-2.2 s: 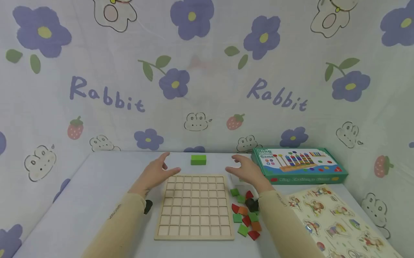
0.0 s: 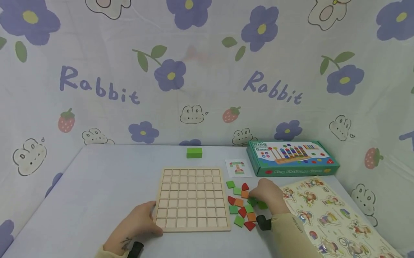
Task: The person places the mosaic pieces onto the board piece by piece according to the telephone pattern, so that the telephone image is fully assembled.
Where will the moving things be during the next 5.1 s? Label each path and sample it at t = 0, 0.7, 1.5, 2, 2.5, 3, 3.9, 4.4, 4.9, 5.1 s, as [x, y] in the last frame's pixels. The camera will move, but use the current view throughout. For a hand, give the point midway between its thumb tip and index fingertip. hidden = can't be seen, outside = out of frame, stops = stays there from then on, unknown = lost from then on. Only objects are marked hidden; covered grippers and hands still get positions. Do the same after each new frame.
green square mosaic tile: hidden [244, 175] [210, 185] stops
red quarter-circle mosaic tile: [245, 186] [245, 186] [245, 186] [245, 186] [245, 186] [245, 186] [245, 188] [244, 189] [242, 180] [241, 176]
right hand: [254, 188] [244, 174] [214, 180] [213, 181] [212, 179] [239, 167] [245, 183] [245, 183] [249, 180] [242, 172]

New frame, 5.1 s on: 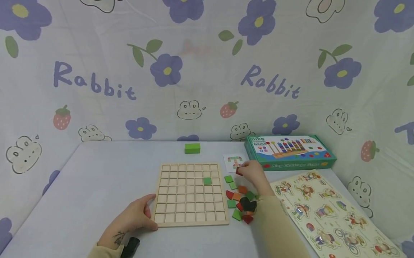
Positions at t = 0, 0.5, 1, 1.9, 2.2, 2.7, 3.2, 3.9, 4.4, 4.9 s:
red quarter-circle mosaic tile: [239, 171] [210, 171] [208, 172] stops
lime green square mosaic tile: [261, 198] [261, 198] [261, 198] [261, 198] [261, 198] [261, 198] [260, 198] [220, 171] [199, 173] [197, 173]
right hand: [240, 167] [215, 166] [213, 167] [210, 170] [216, 161] [252, 180] [261, 193] [225, 169] [207, 169] [206, 170]

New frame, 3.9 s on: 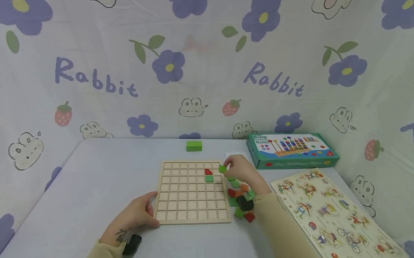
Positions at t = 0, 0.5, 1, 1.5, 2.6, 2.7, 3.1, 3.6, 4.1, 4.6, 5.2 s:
lime green square mosaic tile: [223, 169] [201, 170] stops
green square mosaic tile: [252, 193] [252, 193] [252, 193] hidden [252, 193] [252, 193] [254, 191] [210, 167] [195, 170] [192, 171] [192, 171]
right hand: [227, 167] [209, 167] [208, 167] [214, 155] [253, 190] [253, 190] [253, 187] [215, 164] [200, 167] [198, 167] [202, 159]

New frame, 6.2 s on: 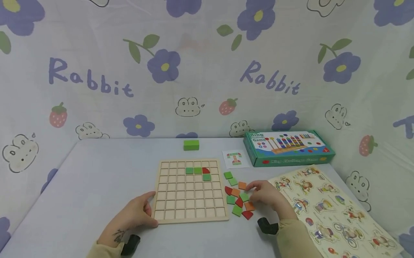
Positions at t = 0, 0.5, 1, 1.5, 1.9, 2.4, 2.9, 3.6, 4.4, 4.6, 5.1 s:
light green square mosaic tile: [245, 196] [244, 195] [242, 186] [195, 163] [183, 169] stops
red quarter-circle mosaic tile: [239, 202] [239, 202] [239, 202] [239, 202] [239, 202] [239, 202] [239, 202] [239, 202] [240, 201] [240, 200] [235, 189]
right hand: [247, 189] [245, 190] [242, 181] [200, 160] [190, 164] [188, 166] [194, 156] [240, 180] [241, 196] [241, 196] [237, 184]

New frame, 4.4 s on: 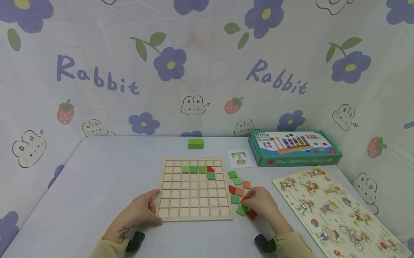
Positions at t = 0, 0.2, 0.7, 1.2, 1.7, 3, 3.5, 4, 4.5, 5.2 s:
red quarter-circle mosaic tile: [244, 201] [244, 199] [240, 188] [200, 156] [178, 160] [176, 170] stops
lime green square mosaic tile: [242, 210] [242, 210] [242, 210] [242, 210] [242, 210] [242, 210] [242, 210] [242, 210] [242, 210] [237, 199]
right hand: [246, 196] [246, 195] [241, 183] [204, 153] [184, 155] [183, 164] [212, 145] [246, 167] [245, 202] [238, 194]

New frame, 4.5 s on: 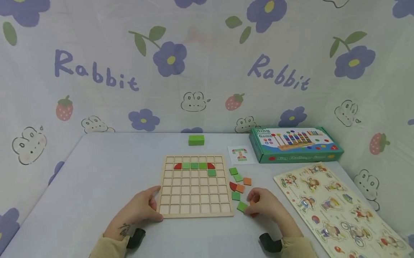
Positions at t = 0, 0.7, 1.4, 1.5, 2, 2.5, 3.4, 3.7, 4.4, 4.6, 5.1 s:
lime green square mosaic tile: [242, 207] [237, 196] [182, 169] [180, 169] [177, 172] stops
orange square mosaic tile: [247, 181] [247, 181] [247, 181] [247, 181] [247, 181] [247, 181] [247, 181] [247, 181] [247, 180] [247, 181] [242, 172]
right hand: [246, 198] [239, 191] [188, 167] [186, 167] [184, 169] [184, 169] [226, 152] [244, 159] [248, 177] [249, 177] [243, 169]

